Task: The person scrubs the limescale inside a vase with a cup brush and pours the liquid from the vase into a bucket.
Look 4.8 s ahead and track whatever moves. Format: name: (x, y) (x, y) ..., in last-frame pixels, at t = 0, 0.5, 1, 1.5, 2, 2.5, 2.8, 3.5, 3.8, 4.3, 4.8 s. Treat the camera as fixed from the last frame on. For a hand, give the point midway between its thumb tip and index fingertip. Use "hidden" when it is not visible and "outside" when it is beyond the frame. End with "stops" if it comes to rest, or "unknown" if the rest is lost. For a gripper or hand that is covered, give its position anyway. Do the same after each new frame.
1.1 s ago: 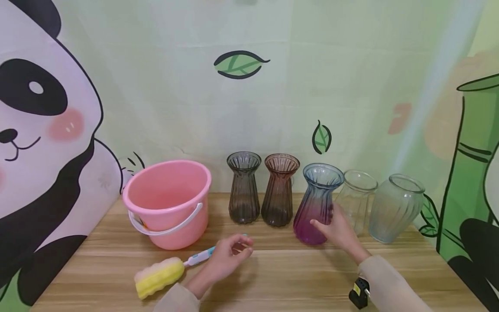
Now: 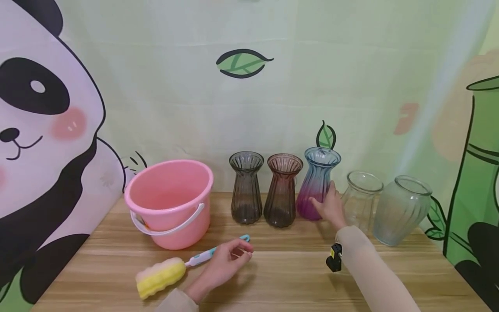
clear tapered glass vase: (358, 205) (358, 205) (358, 205) (356, 205) (351, 209) (331, 225) (303, 237) (270, 253) stops
left hand: (250, 244) (250, 245) (251, 248) (252, 251) (257, 247) (271, 236) (277, 228) (263, 238) (260, 239) (244, 228) (241, 235)
right hand: (314, 187) (323, 187) (355, 197) (351, 191) (347, 192) (325, 205) (299, 217) (267, 232) (265, 232) (269, 237) (267, 241)

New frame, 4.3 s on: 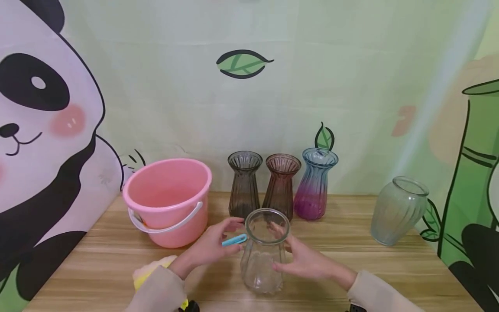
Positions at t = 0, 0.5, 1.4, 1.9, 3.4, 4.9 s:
yellow sponge cup brush with blue handle: (181, 262) (182, 261) (193, 249) (198, 215) (250, 198) (265, 215)
left hand: (242, 228) (239, 235) (238, 189) (180, 159) (224, 142) (259, 159)
right hand: (266, 236) (265, 240) (265, 242) (265, 242) (265, 244) (265, 247)

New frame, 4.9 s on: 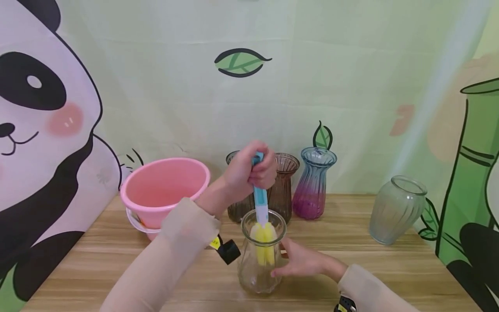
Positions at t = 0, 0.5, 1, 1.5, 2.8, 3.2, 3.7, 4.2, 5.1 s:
yellow sponge cup brush with blue handle: (262, 215) (263, 210) (265, 242) (264, 242) (262, 226) (262, 243) (262, 242) (262, 206) (263, 237)
left hand: (257, 159) (258, 155) (263, 188) (261, 190) (259, 175) (260, 190) (260, 192) (260, 154) (260, 185)

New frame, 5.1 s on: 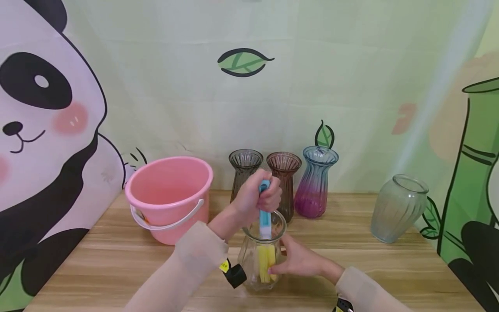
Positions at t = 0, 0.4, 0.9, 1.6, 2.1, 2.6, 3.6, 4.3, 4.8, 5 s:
yellow sponge cup brush with blue handle: (266, 234) (266, 238) (264, 227) (266, 213) (266, 239) (265, 230) (262, 213) (264, 238) (262, 222) (262, 204)
left hand: (262, 183) (264, 188) (264, 174) (266, 160) (269, 187) (265, 176) (258, 162) (263, 187) (262, 170) (261, 150)

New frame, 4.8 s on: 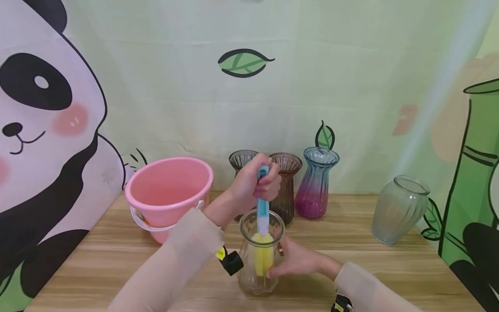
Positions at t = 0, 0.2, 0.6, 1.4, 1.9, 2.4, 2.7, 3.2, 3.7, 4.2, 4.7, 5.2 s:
yellow sponge cup brush with blue handle: (263, 224) (263, 206) (256, 203) (264, 240) (263, 238) (246, 201) (227, 188) (163, 200) (165, 229) (176, 246) (195, 248) (181, 259)
left hand: (263, 172) (261, 152) (248, 150) (265, 190) (259, 185) (222, 149) (181, 141) (93, 168) (158, 174) (220, 198) (238, 212) (238, 228)

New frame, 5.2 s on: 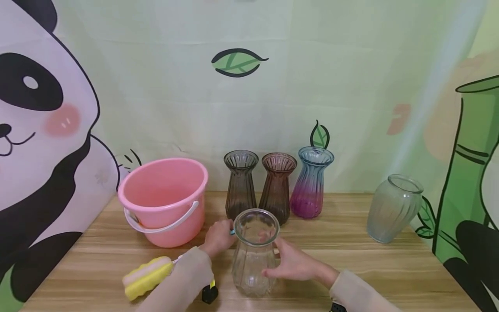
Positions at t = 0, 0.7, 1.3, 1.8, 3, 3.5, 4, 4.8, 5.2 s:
clear tapered glass vase: (255, 254) (254, 254) (255, 254) (253, 254) (250, 245) (239, 190) (215, 171) (216, 153) (215, 152)
left hand: (234, 228) (234, 232) (225, 209) (149, 182) (127, 187) stops
right hand: (256, 244) (256, 244) (256, 245) (255, 245) (252, 237) (245, 197) (228, 172) (221, 153) (220, 153)

